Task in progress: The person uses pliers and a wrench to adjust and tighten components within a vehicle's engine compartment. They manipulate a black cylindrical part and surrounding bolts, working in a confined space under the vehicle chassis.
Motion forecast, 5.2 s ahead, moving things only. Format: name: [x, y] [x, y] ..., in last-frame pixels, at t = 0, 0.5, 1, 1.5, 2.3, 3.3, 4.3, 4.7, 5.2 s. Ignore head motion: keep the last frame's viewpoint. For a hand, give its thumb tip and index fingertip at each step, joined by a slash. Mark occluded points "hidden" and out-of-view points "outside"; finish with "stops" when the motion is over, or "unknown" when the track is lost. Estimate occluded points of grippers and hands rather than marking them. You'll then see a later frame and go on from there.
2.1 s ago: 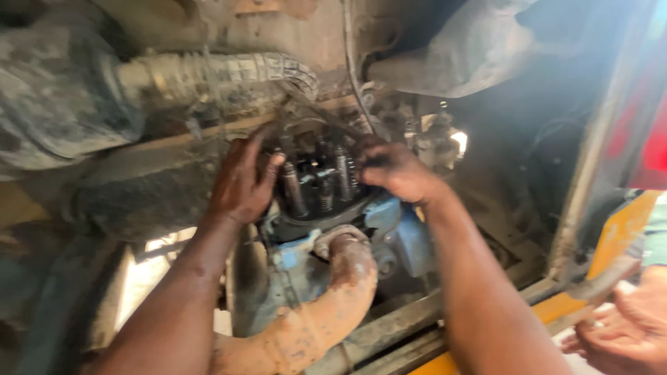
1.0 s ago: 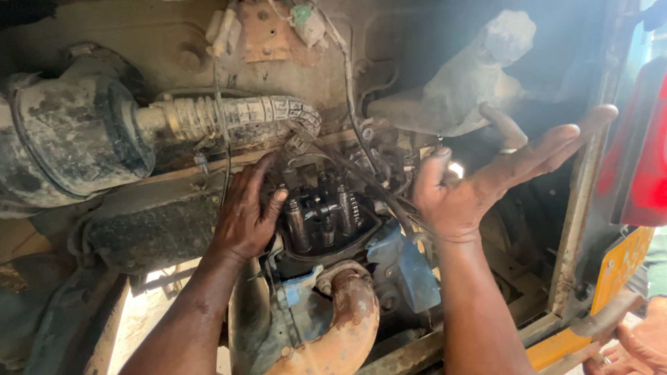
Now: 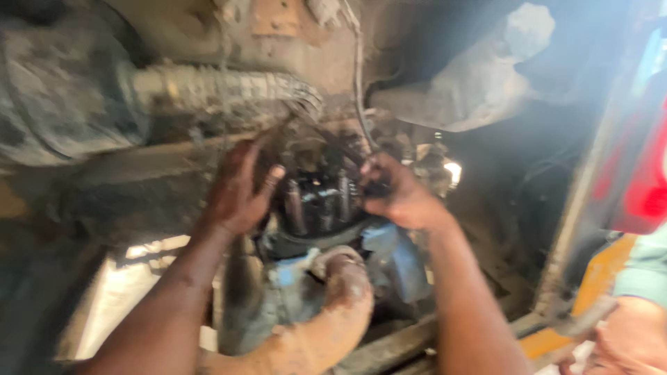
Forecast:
left hand: [286, 167]/[270, 130] [301, 171]/[297, 149] [302, 172]/[299, 151] [302, 171]/[299, 149] [298, 167]/[289, 135] [295, 168]/[285, 131] [281, 167]/[271, 137] stops
right hand: [368, 207]/[366, 174] [374, 203]/[376, 176] [374, 186]/[374, 164] [375, 179]/[378, 156] [364, 180]/[359, 163] [360, 181]/[351, 163] [404, 170]/[399, 163] [373, 196]/[370, 190] [374, 196]/[367, 191]

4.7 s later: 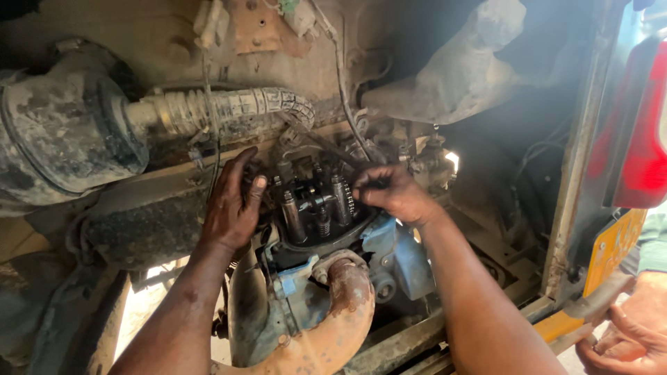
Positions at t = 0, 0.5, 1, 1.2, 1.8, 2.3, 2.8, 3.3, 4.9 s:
left hand: [264, 176]/[252, 148] [265, 175]/[252, 148] [263, 175]/[251, 147] [261, 174]/[250, 148] [263, 176]/[252, 149] [263, 175]/[253, 148] [256, 178]/[240, 142] [307, 193]/[268, 120] [298, 189]/[263, 131]
right hand: [358, 197]/[356, 191] [359, 197]/[353, 193] [360, 202]/[355, 196] [362, 203]/[355, 196] [359, 196]/[353, 193] [358, 192]/[351, 189] [390, 146]/[377, 131] [467, 131]/[417, 124] [365, 156]/[371, 181]

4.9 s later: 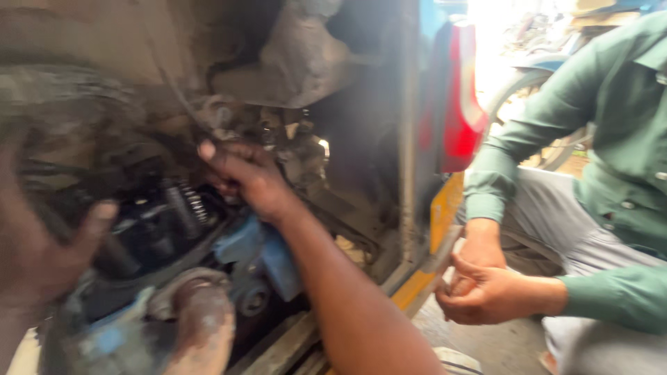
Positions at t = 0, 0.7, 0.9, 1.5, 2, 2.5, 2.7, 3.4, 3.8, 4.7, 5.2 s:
left hand: [108, 209]/[18, 133] [101, 203]/[54, 152] [96, 202]/[72, 175] [83, 206]/[80, 187] [81, 210]/[84, 191] [78, 215]/[83, 189] [79, 213]/[83, 187] [87, 209]/[88, 185] [83, 212]/[85, 187] [79, 215]/[82, 190] [64, 210]/[76, 188]
right hand: [206, 150]/[223, 178] [234, 150]/[254, 161] [217, 144]/[220, 148] [195, 201]/[190, 182] [192, 197]/[199, 167] [196, 199]/[196, 172] [194, 203]/[195, 174] [196, 201]/[203, 171] [195, 203]/[194, 174] [199, 201]/[195, 173] [202, 203]/[176, 139]

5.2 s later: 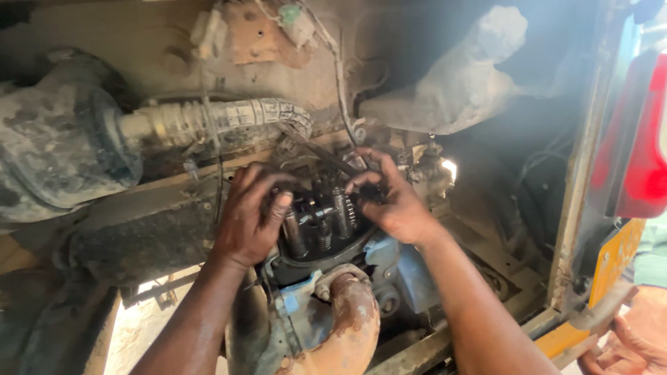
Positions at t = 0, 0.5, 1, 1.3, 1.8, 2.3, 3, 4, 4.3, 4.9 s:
left hand: [292, 197]/[290, 183] [288, 192]/[286, 180] [286, 191]/[284, 183] [283, 189]/[283, 181] [281, 188]/[281, 178] [265, 190]/[263, 179] [281, 189]/[279, 181] [286, 193]/[286, 180] [283, 191]/[283, 175] [284, 182]/[278, 163]
right hand: [363, 209]/[355, 155] [367, 214]/[355, 152] [368, 216]/[356, 156] [371, 218]/[363, 164] [365, 225]/[362, 201] [352, 232]/[346, 203] [363, 225]/[360, 193] [398, 215]/[403, 196] outside outside

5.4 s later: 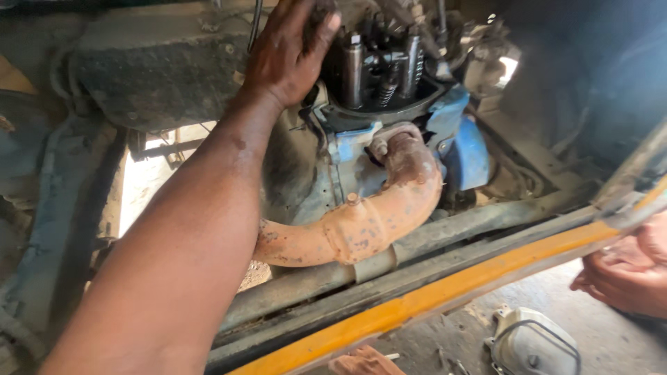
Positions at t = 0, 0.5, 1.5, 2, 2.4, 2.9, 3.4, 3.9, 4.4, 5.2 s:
silver double-ended ring wrench: hidden [408, 317] [421, 217] [390, 222] [314, 189] [263, 72] outside [417, 94] [383, 223] [341, 53]
left hand: [339, 25]/outside [310, 50]/[293, 59] [312, 150]/[312, 157] [310, 157]/[302, 175] [298, 164]/[294, 164] [294, 158]/[293, 155] [299, 152]/[302, 152] [306, 183]/[301, 164] [312, 186]/[302, 167] [315, 181]/[300, 164]
right hand: [593, 291]/[562, 286] [525, 286]/[498, 263] [362, 223]/[363, 209] [315, 237]/[296, 219] [264, 110]/[283, 174] [227, 46]/[280, 58] [242, 16]/[251, 53] outside/[393, 55] [306, 187]/[323, 197] [315, 32]/[312, 37]

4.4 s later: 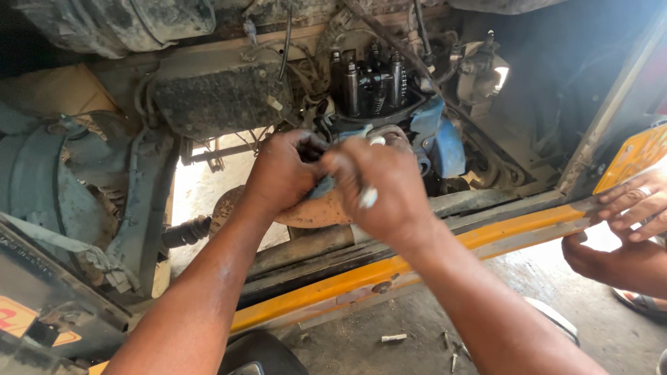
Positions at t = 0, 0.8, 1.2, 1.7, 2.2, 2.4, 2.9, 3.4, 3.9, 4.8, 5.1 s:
silver double-ended ring wrench: [370, 177] [349, 82] [455, 148] [441, 163] [443, 164] [441, 165] [441, 161] [440, 162] [439, 162] [437, 166] [411, 102]
left hand: [331, 171]/[324, 158] [333, 166]/[323, 156] [327, 154]/[319, 162] [334, 157]/[323, 163] [331, 158]/[320, 162] [329, 149]/[319, 159] [328, 151]/[320, 166] [330, 143]/[321, 158] [330, 144]/[319, 162] [329, 160]/[320, 161] [330, 167]/[318, 163]
right hand: [327, 156]/[337, 165] [332, 71]/[330, 73] [469, 129]/[454, 129] [458, 145]/[439, 144] [460, 143]/[443, 145] [456, 144]/[440, 145] [455, 142]/[437, 144] [453, 142]/[436, 144] [453, 143]/[436, 144] [439, 143]/[417, 142] [402, 115]/[398, 118]

